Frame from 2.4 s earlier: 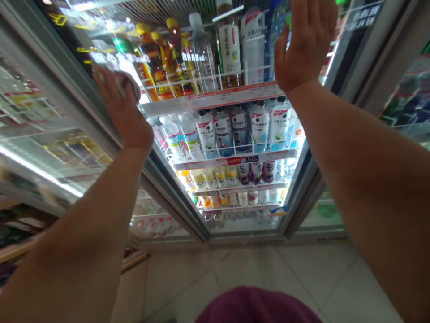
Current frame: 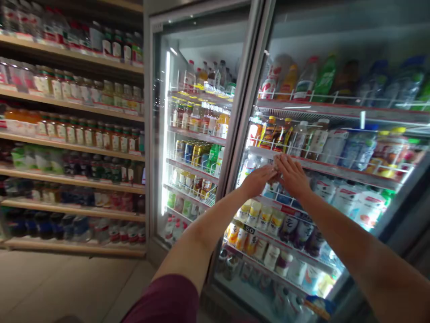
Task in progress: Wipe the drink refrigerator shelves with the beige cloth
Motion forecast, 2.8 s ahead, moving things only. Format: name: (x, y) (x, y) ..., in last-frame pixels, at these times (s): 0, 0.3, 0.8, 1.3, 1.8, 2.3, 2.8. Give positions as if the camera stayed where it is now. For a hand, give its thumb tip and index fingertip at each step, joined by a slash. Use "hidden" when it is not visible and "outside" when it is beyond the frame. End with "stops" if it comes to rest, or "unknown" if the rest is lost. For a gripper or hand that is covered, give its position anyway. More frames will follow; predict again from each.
beige cloth: (277, 168) (262, 167) (214, 129) hidden hidden hidden (179, 118)
left hand: (265, 178)/(277, 172) (225, 178)/(236, 173) (171, 184)/(181, 177) (161, 147)/(168, 142) (169, 125)/(168, 115) (167, 132)/(167, 121) (167, 140)/(167, 130)
right hand: (277, 175)/(275, 158) (261, 169)/(255, 161) (202, 134)/(205, 122) unknown

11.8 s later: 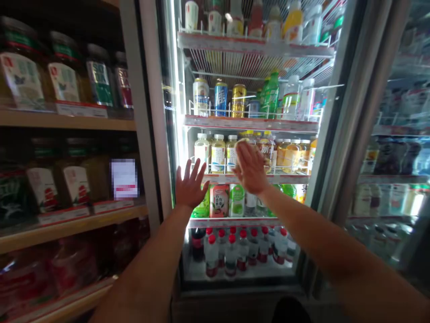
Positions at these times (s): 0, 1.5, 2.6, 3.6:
beige cloth: (246, 151) (254, 151) (277, 97) (290, 106)
left hand: (208, 180)/(206, 163) (209, 180)/(206, 163) (209, 180)/(205, 162) (206, 152)/(200, 133)
right hand: (233, 169)/(235, 148) (248, 162)/(245, 145) (263, 102)/(265, 84) (276, 112)/(279, 94)

